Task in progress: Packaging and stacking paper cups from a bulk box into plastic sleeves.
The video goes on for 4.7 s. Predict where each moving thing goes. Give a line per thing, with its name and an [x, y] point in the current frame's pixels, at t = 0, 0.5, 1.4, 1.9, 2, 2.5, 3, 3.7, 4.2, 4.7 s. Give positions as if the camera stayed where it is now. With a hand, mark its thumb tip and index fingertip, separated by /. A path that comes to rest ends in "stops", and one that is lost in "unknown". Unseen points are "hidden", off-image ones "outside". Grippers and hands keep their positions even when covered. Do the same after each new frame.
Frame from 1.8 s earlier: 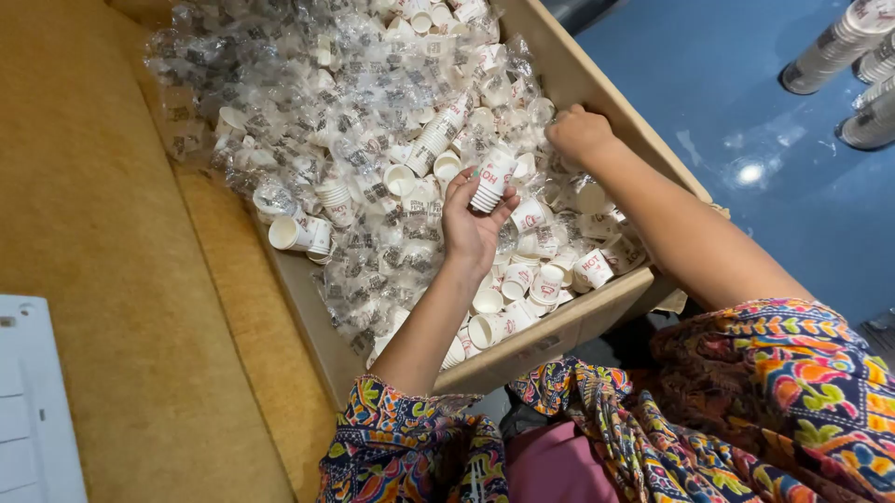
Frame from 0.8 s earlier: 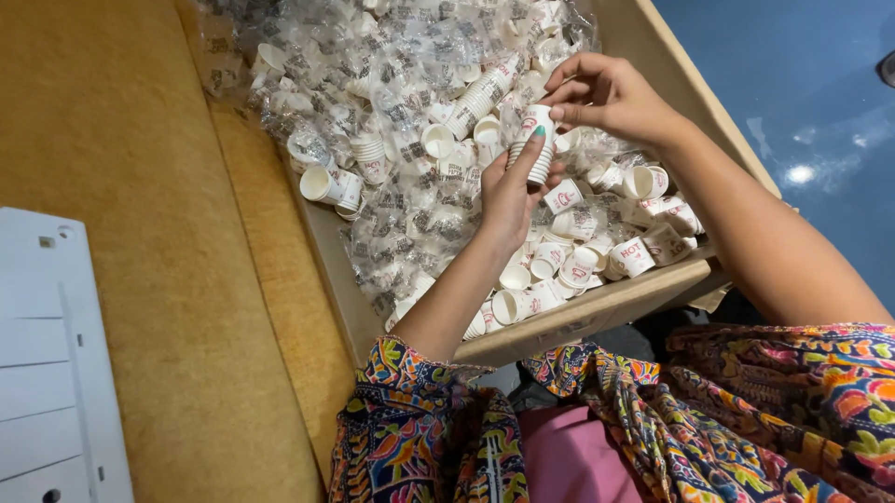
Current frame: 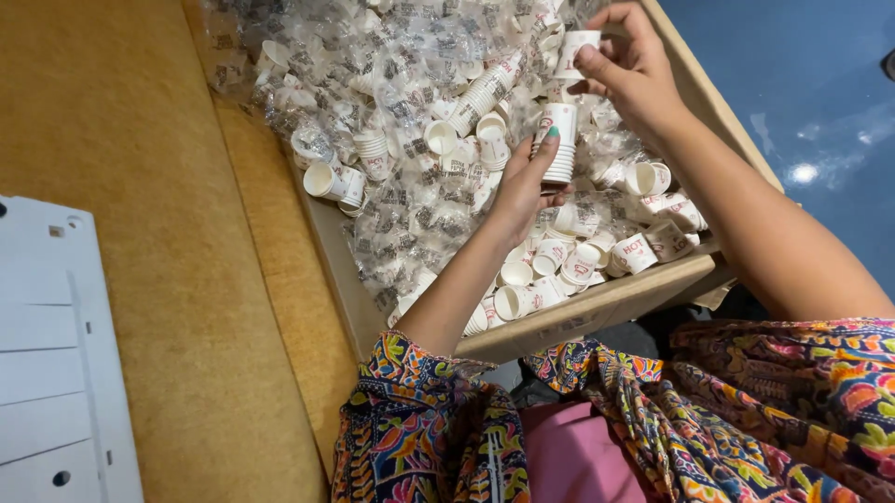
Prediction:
tall stack of white paper cups: [555, 145] [478, 101] [436, 96] [446, 98] [445, 100] [541, 143] [533, 126] [544, 135] [520, 119] [520, 119]
white paper cup: [578, 53] [465, 78] hidden hidden hidden hidden hidden hidden hidden hidden
few nested paper cups: hidden hidden hidden hidden hidden hidden [586, 117] [560, 105] hidden hidden
left hand: [551, 136]/[559, 142] [471, 100]/[473, 88] [427, 100]/[431, 81] [435, 99]/[444, 82] [433, 98]/[443, 86] [545, 133]/[544, 128] [530, 117]/[538, 107] [538, 123]/[543, 121] [512, 108]/[527, 114] [511, 107]/[527, 109]
right hand: [574, 65]/[582, 37] [517, 190]/[501, 153] [542, 263]/[509, 215] [476, 256]/[480, 239] [458, 276]/[462, 263] [545, 171]/[547, 152] [585, 116]/[573, 70] [569, 108]/[554, 74] [567, 166]/[562, 141] [550, 191]/[542, 180]

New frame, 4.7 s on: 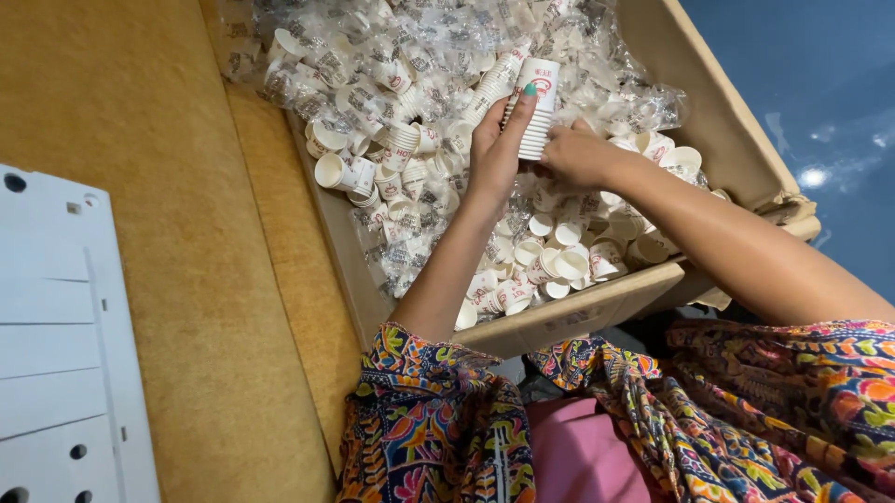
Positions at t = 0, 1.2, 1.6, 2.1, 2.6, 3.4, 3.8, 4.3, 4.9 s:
tall stack of white paper cups: [531, 110] [541, 114] [570, 141] [567, 136] [535, 117] [548, 136] [528, 121] [535, 123] [555, 133]
white paper cup: hidden [610, 105] [622, 110] [586, 107] [542, 86] hidden hidden hidden hidden
few nested paper cups: hidden hidden hidden hidden hidden hidden hidden [576, 113] [600, 44]
left hand: [524, 97]/[538, 101] [534, 102]/[547, 104] [569, 132]/[578, 131] [567, 131]/[560, 113] [525, 105]/[539, 104] [554, 116]/[558, 120] [526, 101]/[534, 102] [532, 104]/[543, 103] [560, 116]/[566, 120]
right hand: [558, 186]/[551, 174] [614, 70]/[611, 60] [604, 41]/[584, 63] [588, 74]/[574, 77] [565, 155]/[559, 112] [587, 72]/[567, 82] [543, 181]/[539, 162] [575, 130]/[570, 110] [613, 30]/[615, 12]

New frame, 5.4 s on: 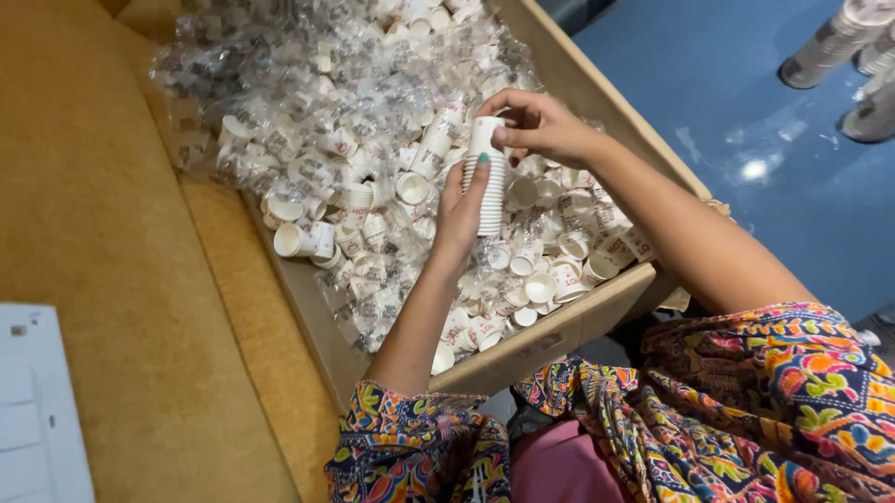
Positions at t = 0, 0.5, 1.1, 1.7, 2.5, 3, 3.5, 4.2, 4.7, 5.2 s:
tall stack of white paper cups: [485, 179] [475, 167] [486, 180] [471, 170] [482, 174] [489, 193] [473, 172] [478, 184] [491, 196] [484, 181]
white paper cup: hidden [522, 213] [503, 113] [464, 124] hidden hidden hidden hidden hidden hidden
white paper cup: hidden hidden hidden hidden hidden [495, 148] [461, 124] hidden hidden hidden
white paper cup: hidden hidden hidden hidden hidden hidden hidden [515, 136] [495, 153] [483, 137]
left hand: [482, 162]/[489, 164] [464, 151]/[471, 145] [484, 163]/[487, 157] [459, 150]/[468, 141] [477, 158]/[482, 149] [490, 169]/[485, 156] [465, 149]/[466, 146] [476, 163]/[481, 156] [497, 173]/[491, 165] [477, 165]/[470, 150]
right hand: [495, 137]/[480, 120] [529, 221]/[510, 204] [507, 114]/[488, 94] [484, 170]/[485, 164] [521, 184]/[510, 171] [482, 145]/[473, 140] [500, 209]/[484, 175] [515, 164]/[514, 127] [508, 143]/[483, 138] [556, 162]/[542, 155]

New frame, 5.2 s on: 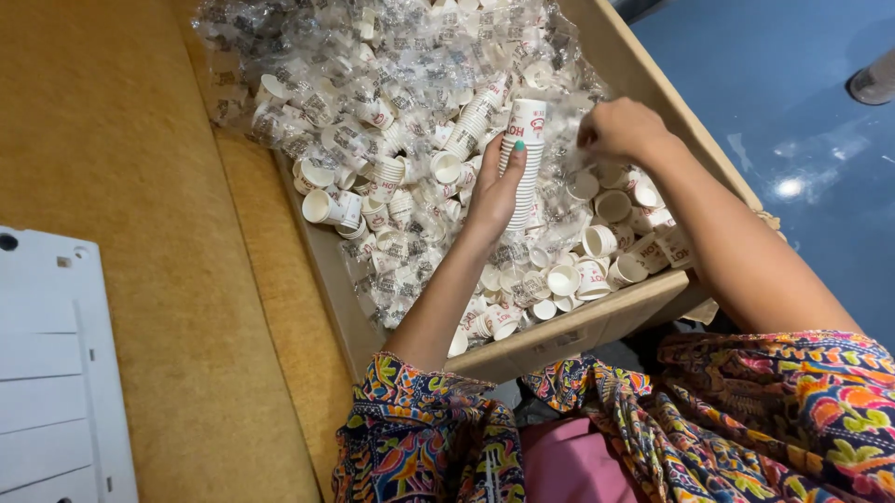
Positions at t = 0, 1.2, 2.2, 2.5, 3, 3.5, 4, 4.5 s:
tall stack of white paper cups: [522, 165] [539, 169] [531, 155] [542, 172] [526, 150] [441, 121] [496, 129] [516, 150]
white paper cup: hidden [553, 115] [537, 101] hidden hidden hidden hidden hidden
white paper cup: hidden hidden [575, 89] [562, 106] [532, 94] [417, 70] [484, 71] hidden
clear plastic sleeve: hidden hidden hidden hidden hidden hidden [512, 90] [527, 67]
left hand: [518, 147]/[511, 131] [525, 160]/[523, 133] [516, 151]/[514, 121] [534, 161]/[532, 135] [521, 138]/[523, 126] [429, 123]/[432, 106] [475, 124]/[502, 121] [499, 131]/[527, 142]
right hand: [596, 153]/[582, 145] [572, 113]/[568, 100] [572, 117]/[579, 97] [558, 102]/[549, 65] [560, 94]/[599, 35] [467, 124]/[459, 107] [526, 94]/[522, 81] [542, 66]/[543, 60]

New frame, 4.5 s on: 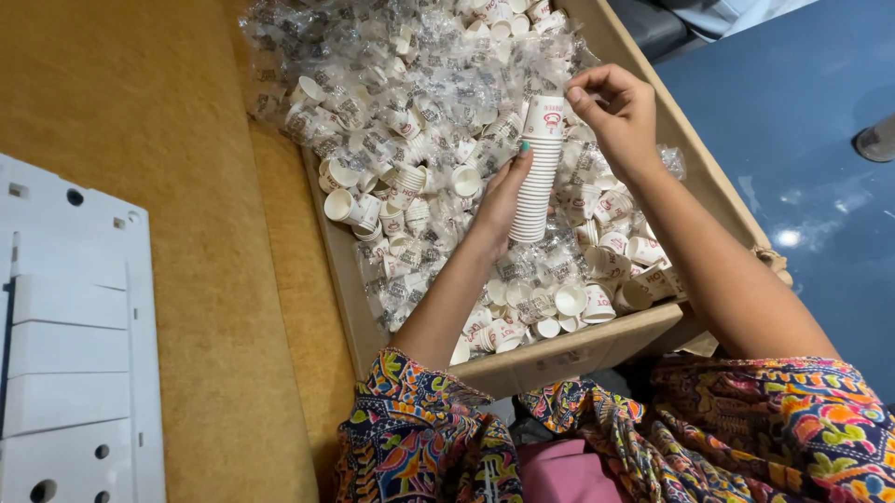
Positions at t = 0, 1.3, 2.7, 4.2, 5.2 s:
tall stack of white paper cups: [537, 169] [520, 150] [524, 119] [522, 162] [518, 167]
clear plastic sleeve: [557, 92] [523, 132] [518, 111] [522, 162] [518, 167]
left hand: [523, 149]/[547, 162] [506, 151]/[492, 124] [508, 147]/[508, 149] [510, 162]/[511, 171] [509, 177]/[519, 147]
right hand: [570, 93]/[572, 88] [543, 143]/[533, 138] [543, 134]/[553, 116] [529, 159]/[524, 135] [528, 169]/[548, 168]

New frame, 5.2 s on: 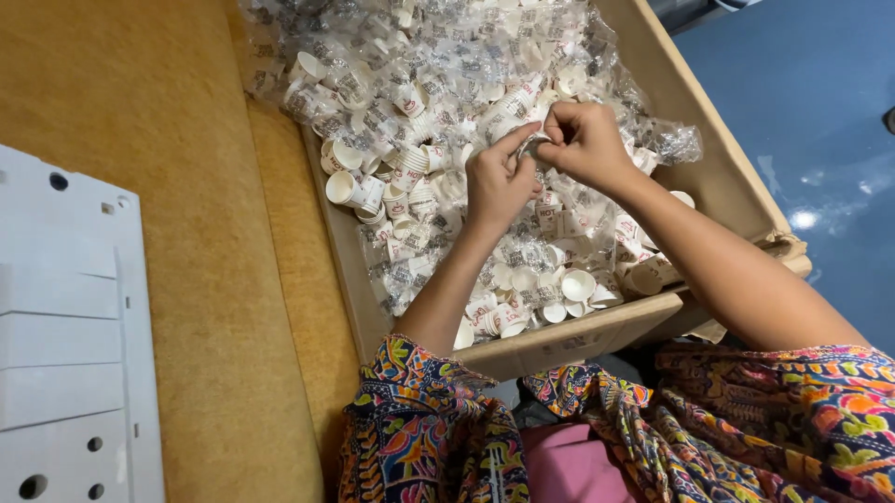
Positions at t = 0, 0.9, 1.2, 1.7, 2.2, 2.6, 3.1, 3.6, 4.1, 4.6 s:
tall stack of white paper cups: [533, 144] [510, 66] [615, 95] outside outside hidden hidden hidden hidden hidden
clear plastic sleeve: [533, 144] [510, 66] [615, 95] outside outside hidden hidden hidden hidden hidden
short stack of white paper cups: hidden hidden hidden hidden hidden hidden hidden [574, 190] [546, 138] [524, 114]
left hand: [523, 155]/[535, 123] [550, 131]/[526, 108] [569, 173]/[554, 108] [566, 154]/[524, 102] [483, 110]/[467, 98] [445, 113]/[450, 107] [460, 111]/[473, 105] [528, 131]/[528, 126] [562, 163]/[533, 128] [542, 128]/[516, 108]
right hand: [543, 147]/[564, 146] [561, 142]/[567, 131] [583, 143]/[638, 57] outside [821, 64]/[862, 24] [549, 208]/[544, 209] [588, 136]/[579, 105] [567, 187]/[580, 157] [541, 142]/[533, 133] [538, 157]/[513, 149]

